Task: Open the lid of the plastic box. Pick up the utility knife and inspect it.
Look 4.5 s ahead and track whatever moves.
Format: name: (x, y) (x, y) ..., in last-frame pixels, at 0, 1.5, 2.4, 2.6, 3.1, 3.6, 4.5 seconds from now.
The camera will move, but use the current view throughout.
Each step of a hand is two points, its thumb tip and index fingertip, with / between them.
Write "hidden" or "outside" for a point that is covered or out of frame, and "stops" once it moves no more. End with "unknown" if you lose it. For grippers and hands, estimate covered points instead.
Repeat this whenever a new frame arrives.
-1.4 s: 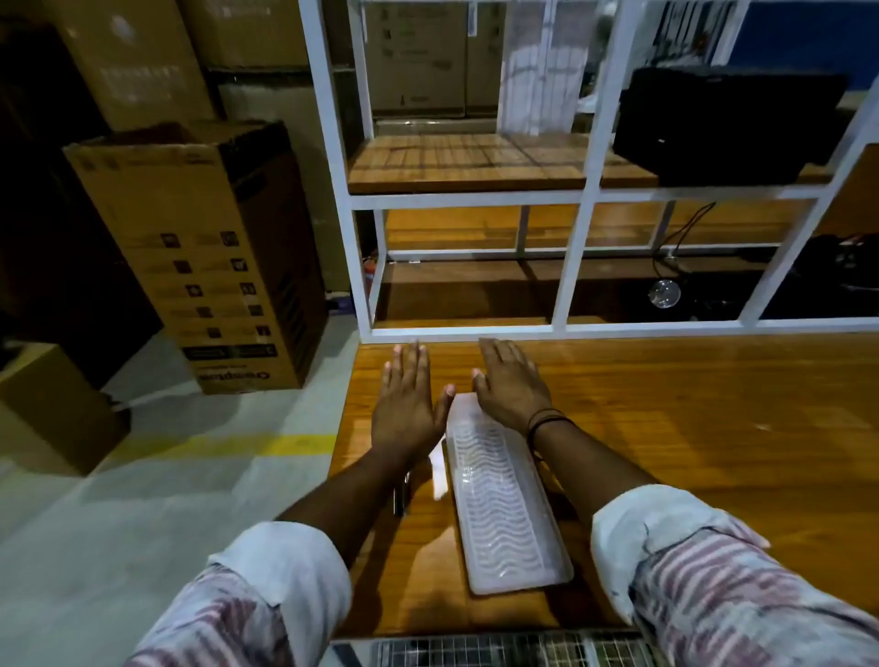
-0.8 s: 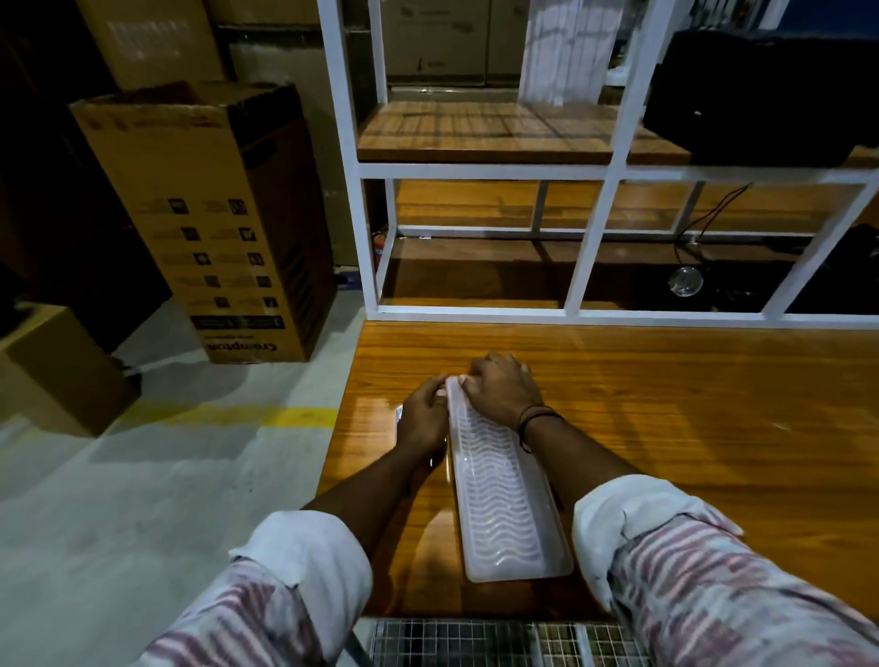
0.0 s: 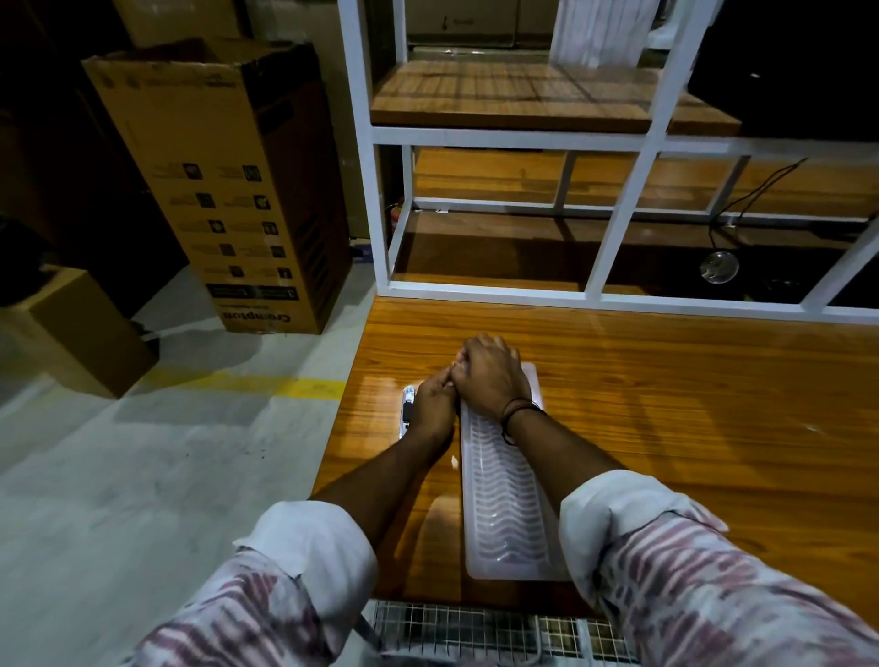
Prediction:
translucent plastic lid: (511, 465) (510, 459) (492, 441) (491, 442) (581, 458) (586, 468) (567, 459)
silver utility knife: (408, 413) (408, 413) hidden hidden hidden hidden (392, 461)
left hand: (456, 387)/(468, 371) (466, 374)/(477, 384) (455, 361)/(458, 369) (454, 360)/(459, 373) (452, 357)/(459, 370) (447, 357)/(453, 369) (365, 434)/(376, 432)
right hand: (458, 361)/(463, 359) (510, 335)/(515, 351) (430, 440)/(484, 375) (430, 437)/(482, 372) (595, 417)/(566, 414) (612, 433)/(611, 422) (407, 412)/(404, 408)

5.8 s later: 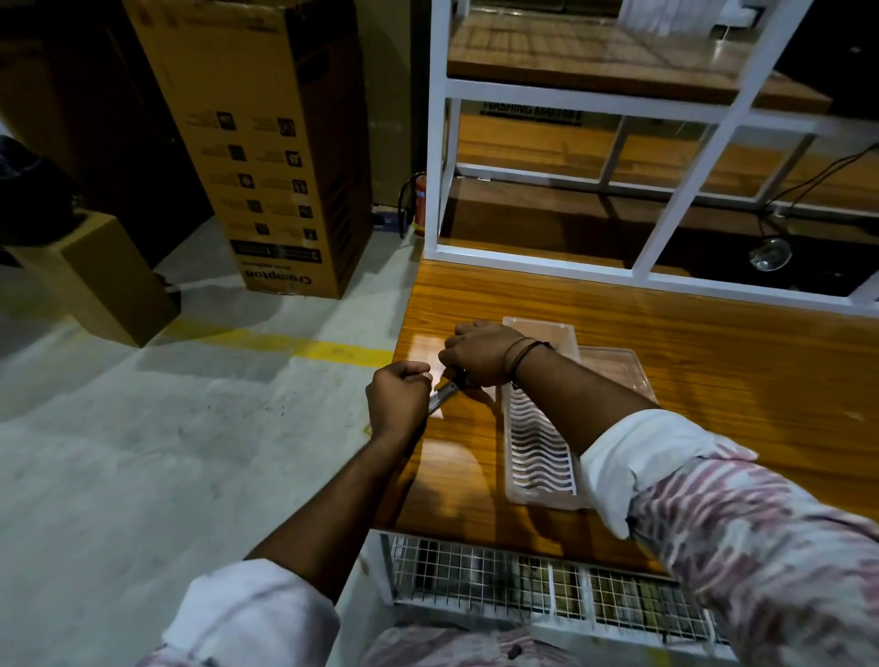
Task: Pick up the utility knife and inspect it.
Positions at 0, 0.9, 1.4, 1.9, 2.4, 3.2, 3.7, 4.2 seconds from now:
silver utility knife: (444, 395) (496, 349) (544, 382) (551, 390) (551, 391) (555, 396) (551, 397) (544, 386)
left hand: (425, 379)/(431, 371) (485, 351)/(475, 345) (534, 380)/(533, 360) (533, 390)/(537, 368) (537, 389)/(539, 369) (541, 407)/(544, 372) (537, 403)/(540, 371) (530, 382)/(539, 362)
right hand: (461, 380)/(452, 368) (514, 374)/(515, 367) (543, 399)/(539, 387) (552, 393)/(545, 402) (555, 385)/(545, 403) (565, 352)/(558, 353) (557, 362)/(554, 350) (546, 382)/(547, 352)

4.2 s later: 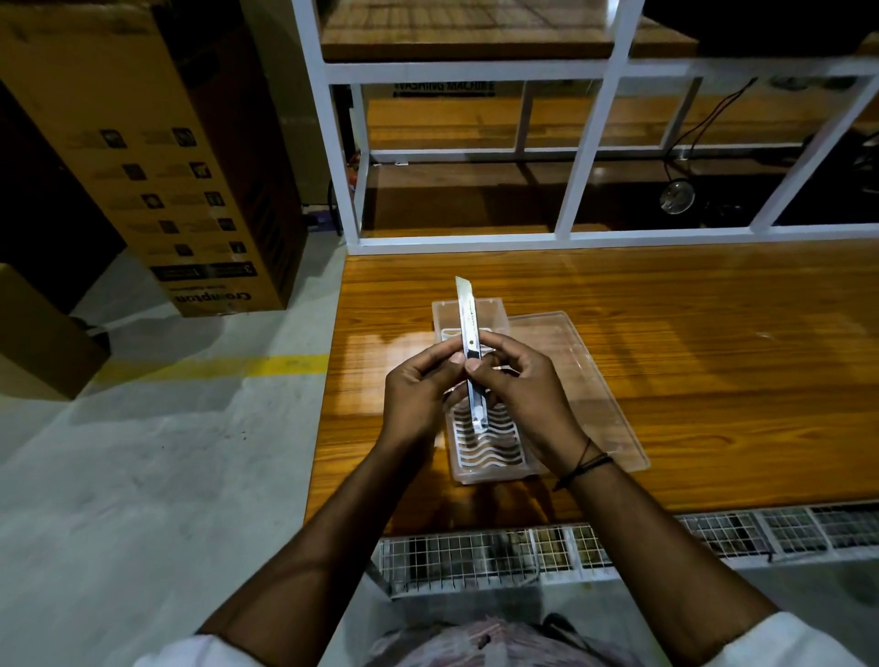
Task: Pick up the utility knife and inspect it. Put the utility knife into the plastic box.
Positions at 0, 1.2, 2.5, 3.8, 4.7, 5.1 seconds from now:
silver utility knife: (472, 364) (479, 364) (488, 375) (472, 385) stops
left hand: (459, 364)/(465, 341) (464, 364)/(468, 347) (460, 371)/(458, 352) (447, 378)/(439, 358) stops
right hand: (473, 361)/(469, 331) (479, 405)/(474, 349) (476, 385)/(484, 358) (467, 390)/(473, 376) (546, 367)/(555, 355) (538, 398)/(588, 373)

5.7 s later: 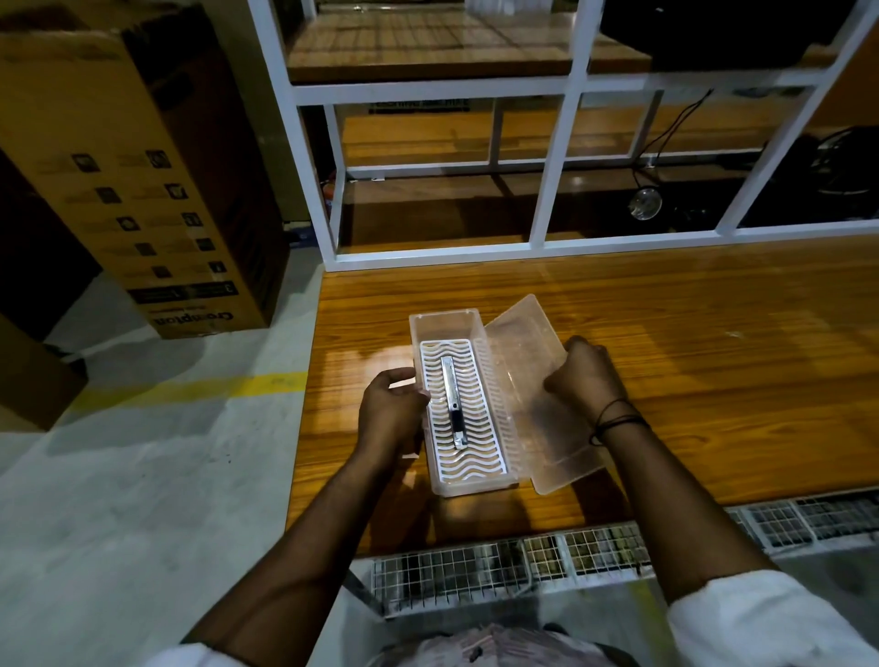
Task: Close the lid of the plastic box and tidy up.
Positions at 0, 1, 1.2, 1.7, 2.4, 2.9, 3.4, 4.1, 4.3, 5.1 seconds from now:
translucent plastic lid: (545, 393) (464, 390) stops
left hand: (427, 390)/(415, 371) (412, 406)/(418, 374) (391, 417)/(414, 378) (421, 405)/(424, 402) (433, 487)/(427, 457) (432, 484)/(431, 464) (420, 390)/(428, 398) (422, 342)/(429, 358) (421, 306)/(420, 327) (419, 303)/(414, 324)
right hand: (552, 377)/(562, 355) (418, 385)/(432, 352) (410, 392)/(425, 365) (480, 383)/(482, 363) (517, 459)/(512, 458) (515, 457)/(516, 465) (492, 374)/(493, 390) (490, 351)/(487, 358) (475, 307)/(475, 318) (467, 299)/(472, 313)

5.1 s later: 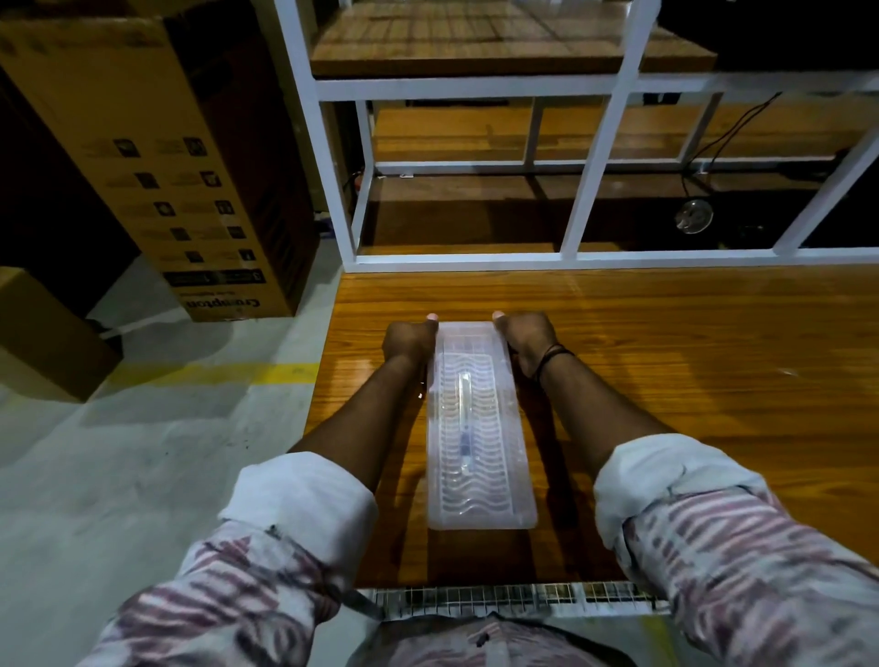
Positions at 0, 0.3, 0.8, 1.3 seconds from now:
left hand: (435, 316)/(429, 336) (435, 316)/(429, 338) (430, 393)/(430, 410) (434, 389)/(436, 410)
right hand: (487, 314)/(491, 328) (494, 313)/(494, 333) (509, 390)/(504, 401) (511, 387)/(511, 411)

